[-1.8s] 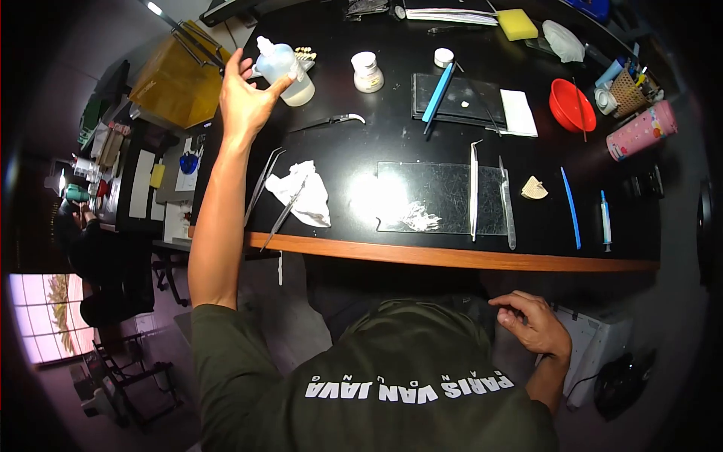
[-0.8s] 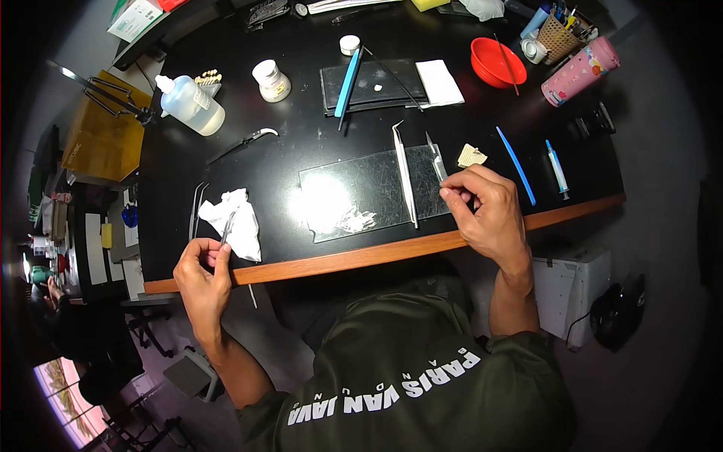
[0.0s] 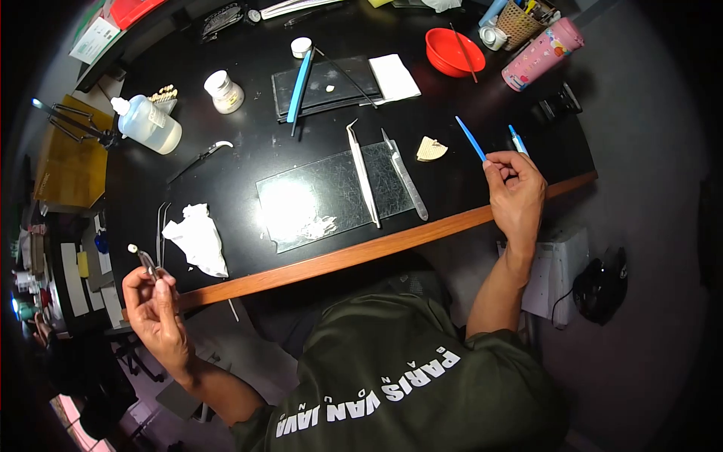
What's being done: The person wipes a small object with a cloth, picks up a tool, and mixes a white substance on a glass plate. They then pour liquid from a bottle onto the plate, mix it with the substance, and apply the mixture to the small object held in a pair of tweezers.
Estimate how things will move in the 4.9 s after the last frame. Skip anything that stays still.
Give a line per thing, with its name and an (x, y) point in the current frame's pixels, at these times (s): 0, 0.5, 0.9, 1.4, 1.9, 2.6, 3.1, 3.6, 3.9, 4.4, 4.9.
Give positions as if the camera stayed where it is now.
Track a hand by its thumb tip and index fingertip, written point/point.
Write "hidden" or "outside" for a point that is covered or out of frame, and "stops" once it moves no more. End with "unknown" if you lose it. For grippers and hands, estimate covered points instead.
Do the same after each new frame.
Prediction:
metal locking tweezers with small tooth crown: (150, 269) (188, 285) (188, 289) (192, 268) (181, 268) (174, 268) (180, 266) (183, 275) (173, 280) (171, 272) (163, 279)
white dental tool with bent tip: (361, 175) (361, 175) (358, 176) (333, 161) (241, 238) (249, 255) (242, 256) (239, 246) (232, 228) (227, 241) (233, 227)
crumpled white tissue: (198, 238) (198, 238) (198, 238) (198, 238) (198, 238) (198, 238) (198, 239) (198, 245) (198, 251) (193, 249) (187, 252)
left hand: (161, 280)/(152, 269) (201, 285)/(198, 286) (206, 286)/(199, 291) (205, 261)/(203, 270) (197, 265)/(200, 269) (195, 267)/(192, 266) (205, 269)/(201, 262) (202, 271)/(201, 264) (192, 274)/(193, 267) (183, 266)/(186, 262) (179, 267)/(178, 263)
right hand: (485, 163)/(487, 158) (357, 181)/(365, 175) (355, 186)/(374, 180) (333, 175)/(345, 181) (230, 253)/(228, 250) (236, 259)/(230, 253) (230, 262)/(227, 259) (226, 253)/(222, 254) (212, 232)/(217, 241) (226, 228)/(228, 239) (233, 213)/(234, 224)

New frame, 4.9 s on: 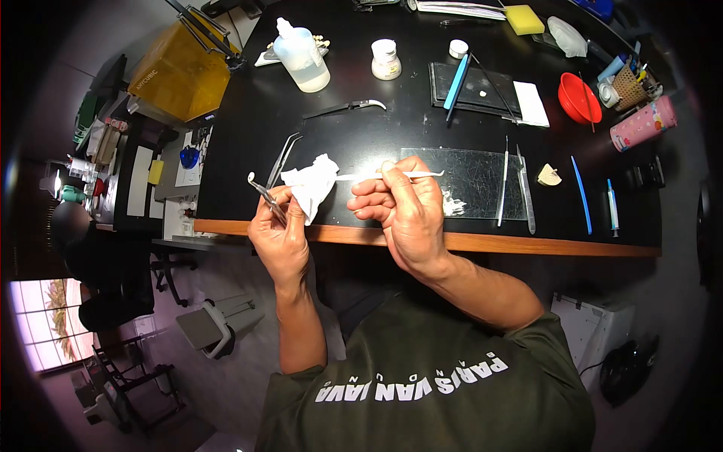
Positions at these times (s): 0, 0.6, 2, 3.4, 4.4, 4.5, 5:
metal locking tweezers with small tooth crown: (270, 201) (278, 199) (271, 205) (284, 194) (383, 232) (390, 232) (398, 236)
white dental tool with bent tip: (382, 175) (373, 184) (368, 180) (389, 211) (482, 244) stops
crumpled white tissue: (312, 184) (315, 184) (315, 191) (328, 190) (328, 177) stops
left hand: (298, 194)/(299, 190) (306, 195)/(306, 194) (296, 195)/(298, 190) (308, 202)/(311, 198) (384, 239)/(390, 228) (390, 241)/(397, 232) (397, 242)/(407, 231)
right hand: (390, 162)/(384, 172) (368, 173)/(363, 185) (369, 172)/(355, 181) (389, 209)/(383, 213) (481, 243)/(477, 233) stops

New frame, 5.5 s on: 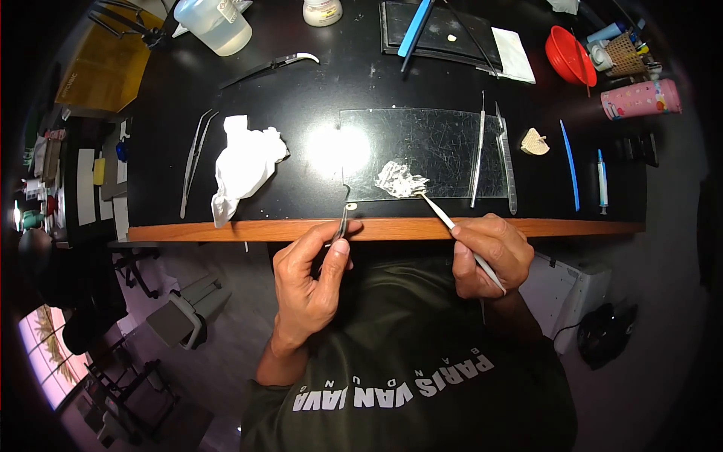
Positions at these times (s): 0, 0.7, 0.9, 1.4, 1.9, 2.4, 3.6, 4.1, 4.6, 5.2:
metal locking tweezers with small tooth crown: (342, 229) (338, 229) (336, 229) (340, 229) (343, 237) (348, 239) (354, 253) (352, 252) stops
white dental tool with bent tip: (461, 238) (460, 240) (454, 238) (453, 237) (452, 237) (451, 237) (416, 272) (411, 273) (411, 270) (410, 266)
left hand: (342, 239)/(352, 223) (342, 236)/(350, 220) (340, 238)/(350, 223) (343, 237)/(353, 222) (343, 244)/(355, 228) (348, 246)/(360, 230) (358, 256)/(360, 235) (354, 256)/(359, 234) stops
right hand: (462, 240)/(455, 227) (454, 239)/(453, 231) (453, 238)/(448, 228) (451, 236)/(444, 226) (451, 235)/(445, 226) (452, 235)/(445, 225) (418, 292)/(417, 275) (408, 293)/(408, 276) (405, 292)/(406, 273) (404, 279)/(404, 270)

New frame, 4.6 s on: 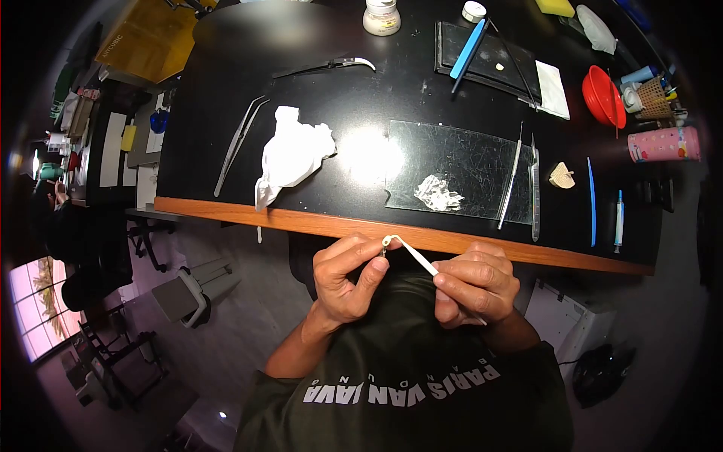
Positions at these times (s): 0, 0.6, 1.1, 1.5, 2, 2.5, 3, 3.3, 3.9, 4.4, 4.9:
white dental tool with bent tip: (441, 278) (440, 275) (439, 273) (439, 273) (442, 273) (479, 255) (461, 265) (443, 274) stops
right hand: (432, 298)/(436, 280) (433, 286)/(434, 278) (435, 282)/(434, 276) (430, 297)/(433, 277) (435, 289)/(437, 275) (477, 256)/(475, 242) (461, 270)/(461, 263) (440, 278)/(438, 272) stops

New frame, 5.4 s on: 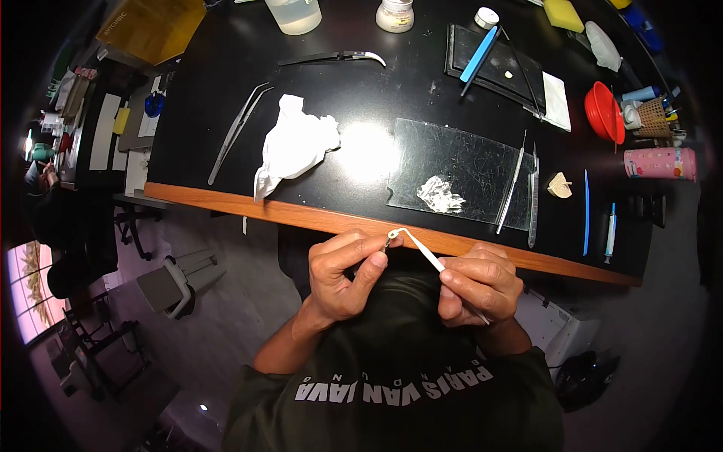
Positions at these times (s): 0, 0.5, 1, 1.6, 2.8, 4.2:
metal locking tweezers with small tooth crown: (385, 247) (388, 251) (390, 251) (390, 251) (389, 250) (276, 246)
white dental tool with bent tip: (445, 272) (446, 276) (445, 275) (444, 276) (445, 274) (382, 186)
left hand: (382, 254)/(391, 238) (385, 257)/(393, 239) (384, 257)/(392, 239) (384, 256)/(392, 238) (387, 256)/(394, 237) (276, 254)/(293, 232)
right hand: (442, 277)/(441, 275) (440, 284)/(443, 277) (440, 286)/(442, 279) (438, 289)/(441, 278) (442, 280)/(443, 276) (351, 211)/(351, 202)

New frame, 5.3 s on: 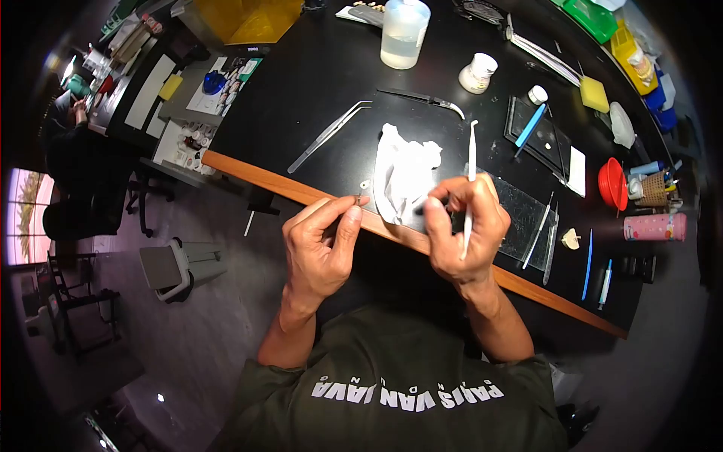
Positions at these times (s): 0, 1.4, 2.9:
metal locking tweezers with small tooth crown: (357, 203) (375, 204) (442, 257)
white dental tool with bent tip: (470, 190) (439, 190) (508, 284)
crumpled white tissue: (404, 173) (372, 187) (389, 190)
left hand: (354, 207)/(361, 196) (371, 206)/(381, 206) (444, 259)/(445, 258)
right hand: (427, 205)/(444, 204) (413, 198)/(418, 196) (505, 288)/(508, 280)

